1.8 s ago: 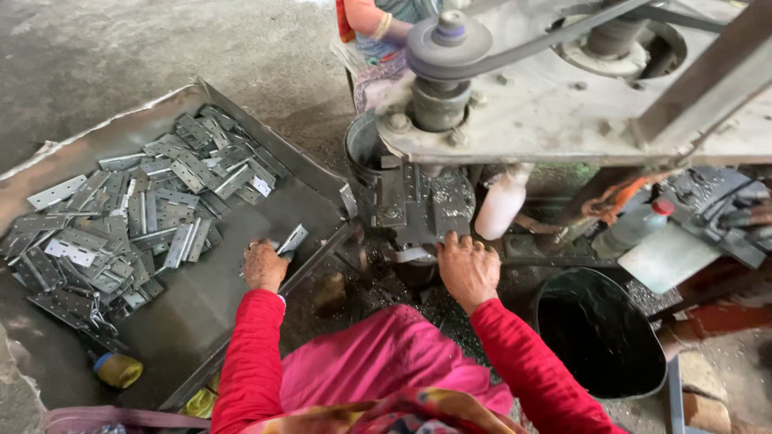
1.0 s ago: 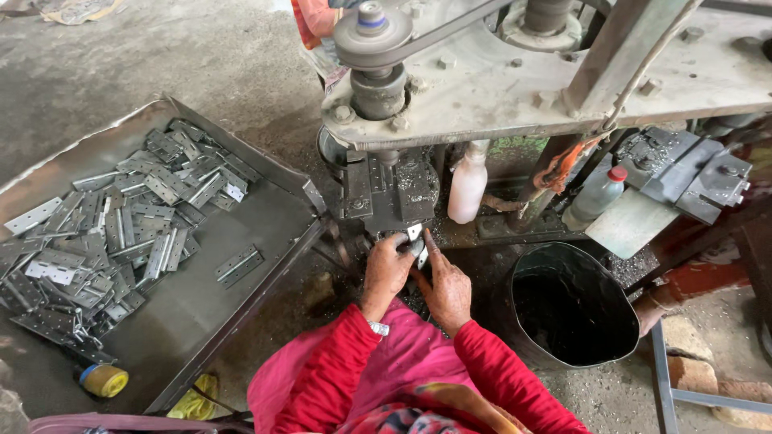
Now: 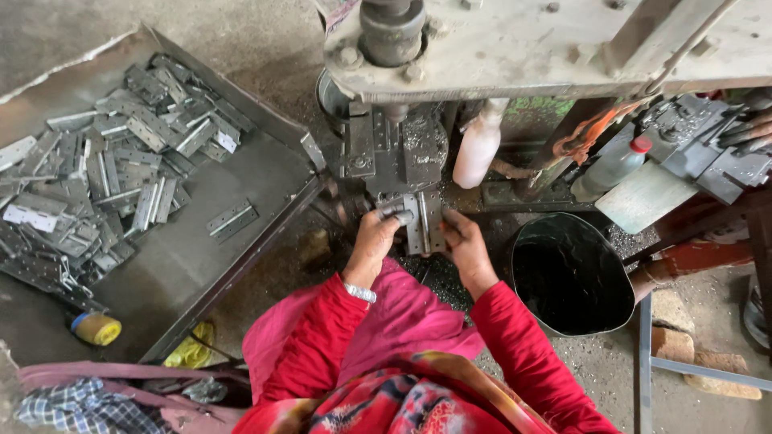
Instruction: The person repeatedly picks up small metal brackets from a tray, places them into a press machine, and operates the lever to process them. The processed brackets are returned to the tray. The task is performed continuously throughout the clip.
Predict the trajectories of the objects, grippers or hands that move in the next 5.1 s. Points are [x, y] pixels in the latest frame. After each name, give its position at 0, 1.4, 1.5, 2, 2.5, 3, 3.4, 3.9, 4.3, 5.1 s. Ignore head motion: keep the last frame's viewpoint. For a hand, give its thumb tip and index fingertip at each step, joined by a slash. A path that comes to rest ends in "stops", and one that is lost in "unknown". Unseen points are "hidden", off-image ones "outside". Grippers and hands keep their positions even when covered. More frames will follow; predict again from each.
steel hinge bracket: [417, 224] [380, 148] [384, 151] [378, 141] [378, 132] [379, 140] [390, 165] [388, 175] [383, 152] [383, 156]
bent metal press lever: hidden [418, 239] [422, 240] [419, 238] [423, 233] [415, 230] [412, 223] [414, 221] [417, 223] [423, 243]
left hand: [406, 216]/[412, 208] [387, 172]/[386, 169] [386, 176]/[384, 170] [387, 166]/[385, 163] [386, 158]/[385, 151] [391, 171]/[382, 157] [387, 179]/[381, 161] [401, 192]/[380, 188] [393, 187]/[391, 191] [390, 183]/[385, 172]
right hand: [443, 224]/[436, 213] [427, 263]/[445, 262] [425, 260]/[440, 260] [424, 258]/[442, 259] [426, 253]/[445, 256] [422, 240]/[440, 221] [418, 217]/[439, 203] [419, 226]/[439, 219] [416, 232]/[432, 220] [423, 260]/[442, 258]

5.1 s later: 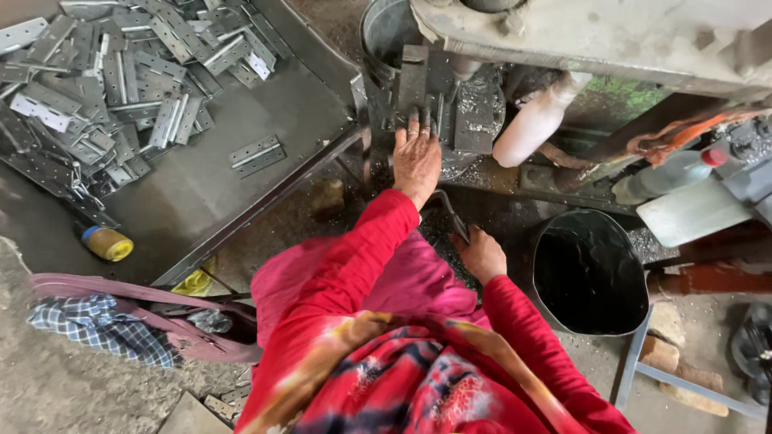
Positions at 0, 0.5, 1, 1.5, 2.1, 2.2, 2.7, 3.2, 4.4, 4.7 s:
steel hinge bracket: [434, 116] [440, 116] [441, 111] [440, 100] [439, 79] [436, 83] hidden hidden hidden hidden
steel hinge bracket: [257, 157] [257, 157] [257, 157] [257, 157] [257, 157] [257, 157] [257, 157] [263, 163] [433, 97] [433, 113]
bent metal press lever: [454, 217] [457, 220] [457, 219] [454, 214] [458, 202] [454, 227] [458, 207] [449, 193] [455, 201] [454, 211]
left hand: [436, 148]/[432, 134] [435, 150]/[435, 133] [439, 143]/[437, 134] [440, 132]/[440, 123] [436, 120]/[434, 113] [439, 117]/[436, 108] [325, 149]/[329, 136] [282, 171]/[249, 159] [441, 130]/[432, 116] [431, 147]/[427, 135]
right hand: [451, 235]/[469, 236] [451, 242]/[469, 246] [459, 237]/[470, 243] [454, 234]/[472, 236] [457, 223]/[478, 227] [450, 242]/[467, 246] [463, 226]/[480, 220] [462, 199]/[477, 203] [450, 224]/[473, 219] [449, 225]/[469, 227]

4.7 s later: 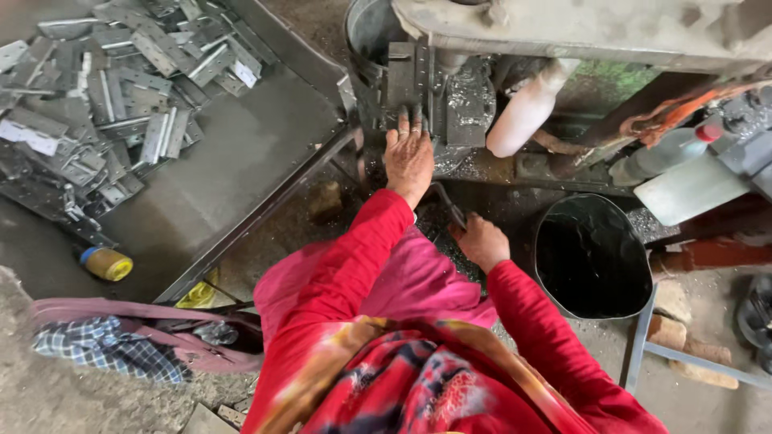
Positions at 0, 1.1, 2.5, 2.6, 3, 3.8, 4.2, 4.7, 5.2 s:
steel hinge bracket: [423, 111] [421, 94] [431, 113] [434, 117] [421, 129] [420, 110] [426, 102] [418, 93] [420, 87]
bent metal press lever: [451, 209] [448, 202] [448, 201] [449, 199] [446, 189] [445, 211] [452, 216] [446, 206] [445, 213]
left hand: [424, 145]/[419, 133] [422, 131]/[419, 124] [430, 140]/[432, 121] [434, 136]/[436, 118] [420, 163]/[418, 146] [427, 141]/[421, 130] [430, 130]/[423, 113] [426, 130]/[421, 111] [423, 128]/[421, 109]
right hand: [447, 223]/[467, 224] [451, 221]/[471, 220] [450, 203]/[473, 188] [451, 204]/[472, 189] [452, 195]/[469, 183] [443, 230]/[466, 231] [445, 232]/[464, 237] [444, 228]/[464, 229] [443, 231]/[464, 230]

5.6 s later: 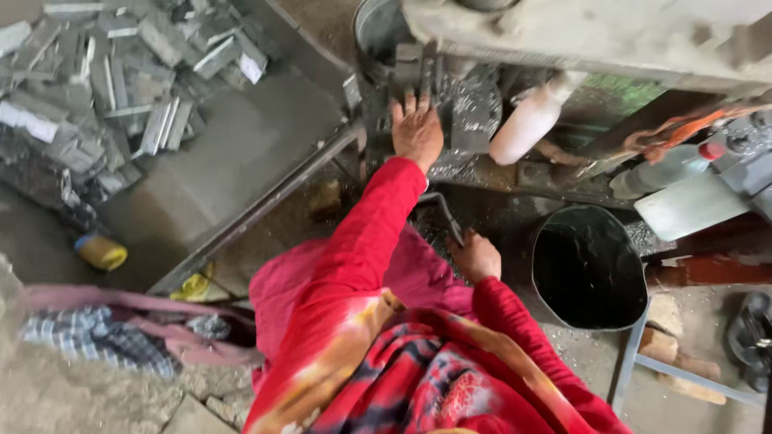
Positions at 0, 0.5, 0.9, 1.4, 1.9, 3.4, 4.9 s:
steel hinge bracket: hidden hidden hidden [251, 101] [274, 158] [413, 112] [423, 78]
steel hinge bracket: hidden hidden [200, 48] [202, 87] [230, 150] stops
bent metal press lever: [450, 219] [427, 192] [427, 166] [436, 181] [441, 191] [437, 219] [442, 216]
left hand: [429, 120]/[426, 102] [286, 134]/[273, 124] [280, 74]/[239, 69] [243, 123]/[240, 107] [253, 176]/[248, 170] [420, 143]/[418, 136] [422, 116]/[422, 103]
right hand: [444, 238]/[461, 239] [447, 186]/[461, 188] [450, 157]/[462, 156] [457, 178]/[470, 176] [449, 203]/[464, 199] [437, 238]/[454, 242] [439, 236]/[458, 230]

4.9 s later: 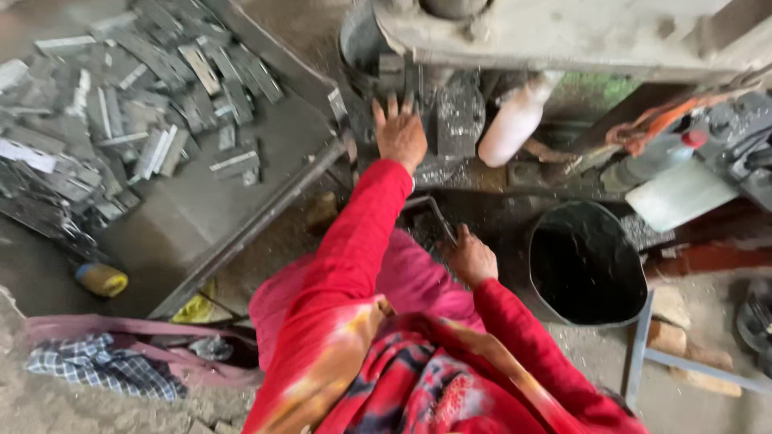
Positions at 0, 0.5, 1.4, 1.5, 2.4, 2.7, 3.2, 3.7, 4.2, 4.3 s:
steel hinge bracket: [413, 89] [419, 140] [425, 151] [433, 144] [410, 130] [416, 123] [411, 107] [407, 91] hidden hidden
steel hinge bracket: [234, 162] [234, 162] [234, 162] [234, 162] [234, 162] [234, 162] [234, 162] [234, 162] [234, 162] [229, 186]
bent metal press lever: [442, 221] [440, 209] [443, 202] [439, 204] [439, 230] [446, 217] [438, 222] [438, 232] [436, 221] [436, 221]
left hand: [415, 126]/[414, 113] [419, 157]/[412, 138] [429, 164]/[424, 153] [423, 159]/[418, 153] [423, 153]/[415, 150] [421, 154]/[415, 143] [418, 139]/[411, 127] [413, 129]/[408, 114] [336, 193]/[320, 172] [275, 176]/[237, 167]
right hand: [440, 241]/[459, 234] [448, 207]/[470, 196] [450, 207]/[466, 203] [450, 208]/[465, 203] [444, 256]/[460, 255] [446, 237]/[467, 238] [442, 243]/[458, 237] [440, 245]/[456, 245] [449, 218]/[481, 198] [448, 219]/[475, 198]

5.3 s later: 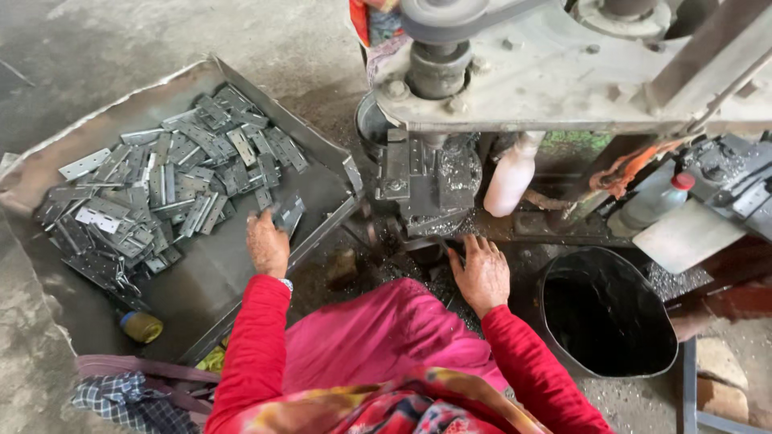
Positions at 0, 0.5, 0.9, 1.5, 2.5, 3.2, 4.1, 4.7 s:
steel hinge bracket: [287, 217] [396, 178] [417, 190] [414, 172] [416, 152] [410, 135] [419, 187] [418, 182]
left hand: [278, 230]/[272, 209] [387, 192]/[396, 181] [442, 208]/[426, 189] [422, 194]/[414, 182] [421, 181]/[416, 172] [417, 169]/[414, 158] [433, 205]/[423, 188] [424, 205]/[416, 187]
right hand: [451, 251]/[466, 240] [454, 245]/[468, 236] [452, 244]/[466, 237] [453, 253]/[469, 246] [450, 268]/[471, 271] [447, 279]/[467, 271] [450, 240]/[466, 232] [447, 266]/[469, 263]

